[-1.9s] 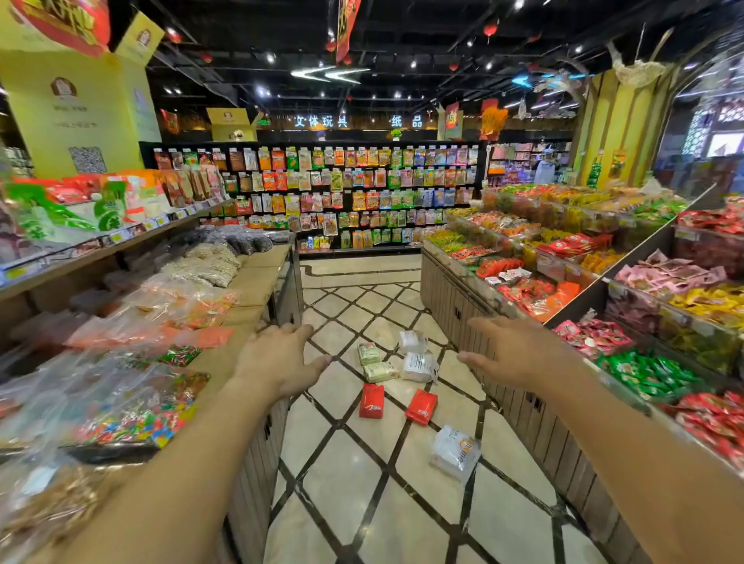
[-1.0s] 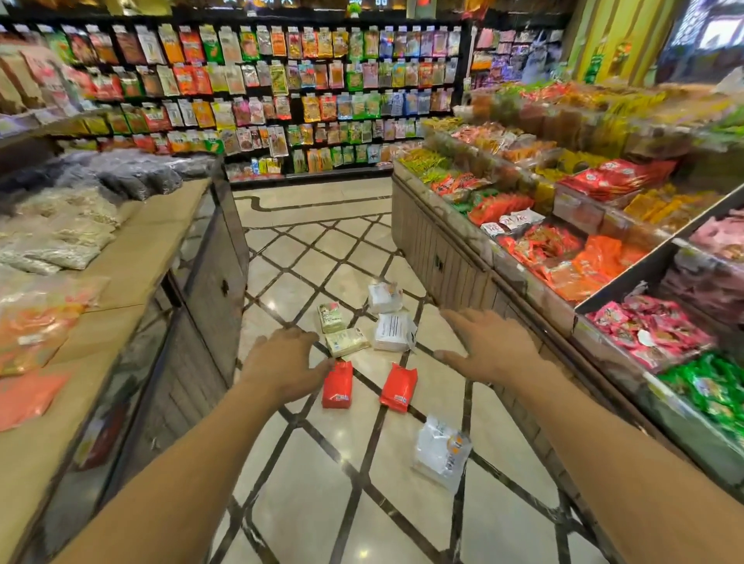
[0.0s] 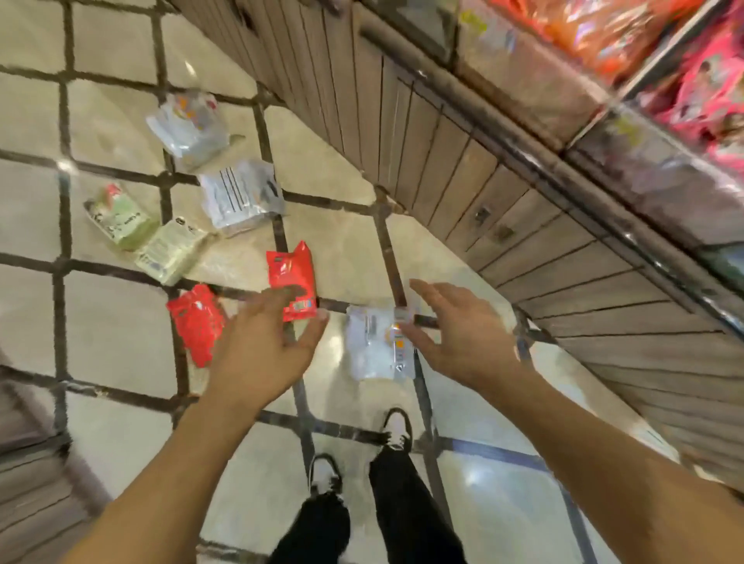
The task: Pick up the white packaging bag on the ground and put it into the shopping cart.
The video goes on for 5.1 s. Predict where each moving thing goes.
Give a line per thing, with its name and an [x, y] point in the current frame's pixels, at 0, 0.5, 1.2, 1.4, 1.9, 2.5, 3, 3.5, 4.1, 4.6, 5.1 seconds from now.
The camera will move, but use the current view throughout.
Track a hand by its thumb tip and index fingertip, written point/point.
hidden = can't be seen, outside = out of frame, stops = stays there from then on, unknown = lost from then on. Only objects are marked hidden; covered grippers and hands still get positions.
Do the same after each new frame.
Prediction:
white bag of plastic bowls: [379, 342] [379, 342] [383, 335] [403, 308] outside hidden hidden hidden hidden hidden outside
left hand: [328, 314]/[308, 294] [360, 335]/[348, 323] [366, 332]/[354, 321] [380, 305]/[366, 290] outside unknown
right hand: [402, 327]/[414, 290] [391, 335]/[408, 316] [401, 330]/[415, 320] [425, 304]/[442, 291] outside unknown

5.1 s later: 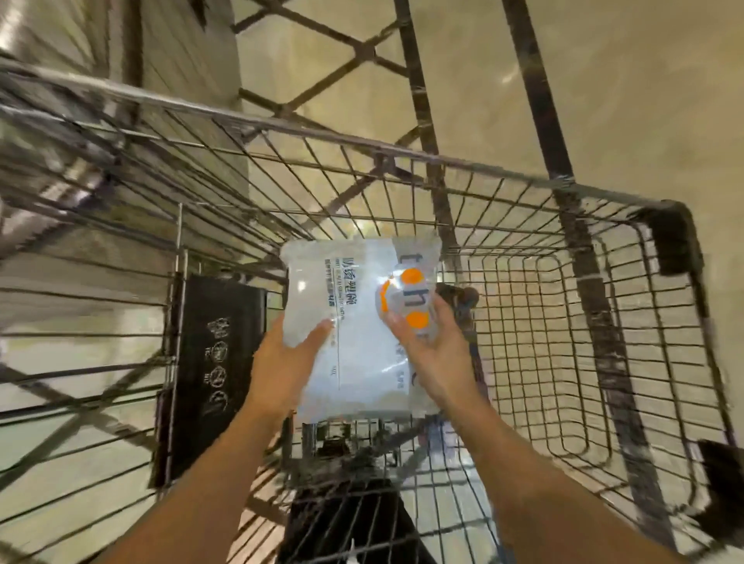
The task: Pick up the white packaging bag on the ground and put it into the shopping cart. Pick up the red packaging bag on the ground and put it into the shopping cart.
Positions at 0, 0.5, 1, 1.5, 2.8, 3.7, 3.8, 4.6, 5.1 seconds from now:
white bag of plastic bowls: [360, 329] [339, 314] [363, 322] [331, 374] hidden hidden hidden hidden hidden
left hand: [326, 321]/[313, 312] [304, 310]/[287, 310] [352, 321]/[304, 300] [289, 403]/[232, 354] unknown
right hand: [385, 311]/[413, 290] [351, 305]/[376, 289] [373, 315]/[406, 297] [356, 360]/[381, 294] unknown

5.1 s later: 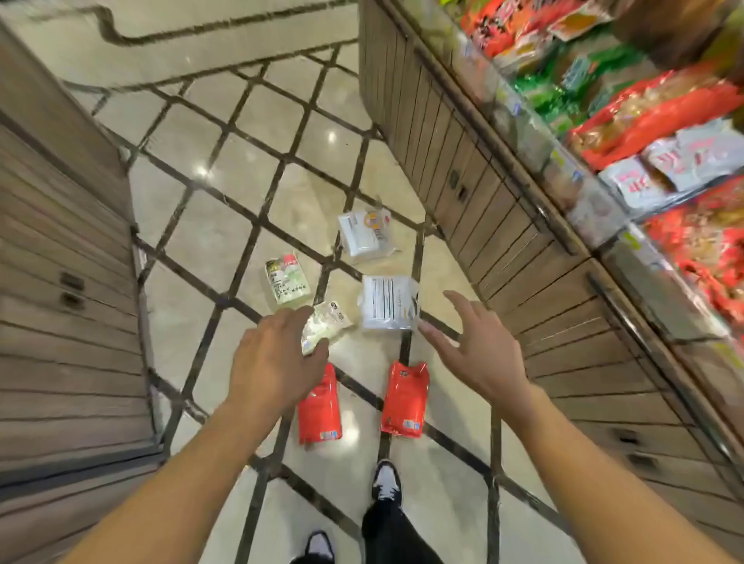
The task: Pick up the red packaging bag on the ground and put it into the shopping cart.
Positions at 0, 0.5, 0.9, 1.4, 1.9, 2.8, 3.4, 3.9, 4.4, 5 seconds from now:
red packaging bag: [320, 407] [320, 407] [320, 407] [318, 403] [328, 405] [335, 373] [509, 227] hidden hidden hidden
red packaging bag: [406, 399] [406, 399] [406, 399] [372, 393] [368, 391] [392, 372] [742, 335] hidden hidden hidden
left hand: [324, 340]/[310, 315] [339, 403]/[329, 388] [340, 396]/[331, 391] [328, 389]/[319, 372] [338, 389]/[320, 393] [345, 362]/[330, 365] [598, 166]/[512, 165] unknown
right hand: [421, 321]/[443, 288] [375, 399]/[392, 387] [401, 389]/[426, 373] [366, 386]/[389, 369] [361, 382]/[383, 363] [388, 360]/[406, 355] outside unknown

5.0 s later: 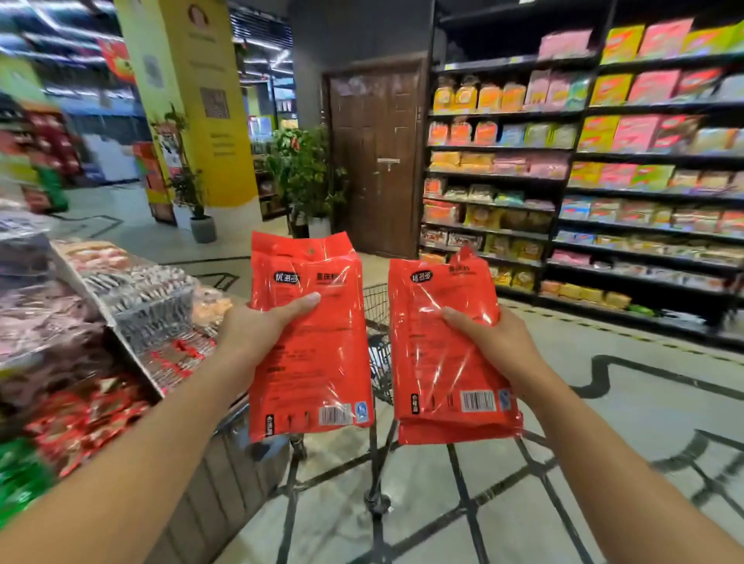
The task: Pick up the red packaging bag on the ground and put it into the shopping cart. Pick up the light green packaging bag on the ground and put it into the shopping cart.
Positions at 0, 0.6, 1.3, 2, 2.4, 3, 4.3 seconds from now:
red packaging bag: [310, 335] [401, 264] [405, 270] [366, 291] [364, 317] [361, 347] hidden
red packaging bag: [450, 348] [478, 268] [464, 257] [408, 279] [392, 308] [382, 335] hidden
left hand: [320, 299]/[299, 308] [409, 243]/[396, 253] [408, 253]/[394, 265] [366, 278]/[358, 292] [359, 307]/[355, 320] [359, 339]/[349, 353] [348, 323]/[317, 329]
right hand: [440, 311]/[456, 308] [474, 243]/[486, 248] [462, 240]/[472, 248] [403, 267]/[414, 271] [384, 301]/[394, 302] [378, 331]/[383, 330] [344, 286]/[282, 286]

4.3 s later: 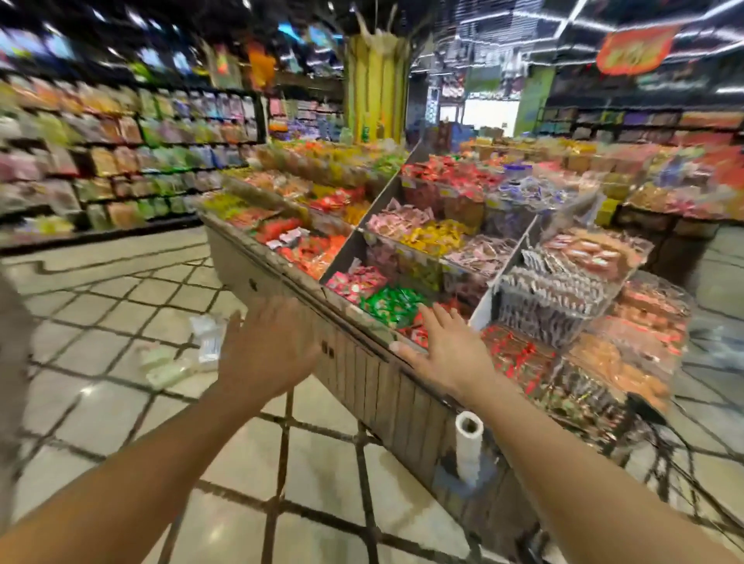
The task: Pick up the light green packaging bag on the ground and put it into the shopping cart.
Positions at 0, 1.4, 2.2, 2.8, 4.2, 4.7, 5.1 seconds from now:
light green bag of paper cups: [170, 373] [170, 373] [170, 373] [170, 373] [170, 373] [174, 367] [172, 357]
left hand: [322, 342]/[298, 302] outside [42, 198]/[28, 192] [64, 219]/[55, 212] [151, 352]/[144, 348] [153, 350]/[149, 355] [150, 342]/[146, 345]
right hand: [389, 338]/[422, 304] [104, 206]/[128, 195] [83, 190]/[106, 190] [90, 216]/[108, 213] [163, 362]/[184, 350] [169, 361]/[184, 361] [170, 352]/[181, 349]

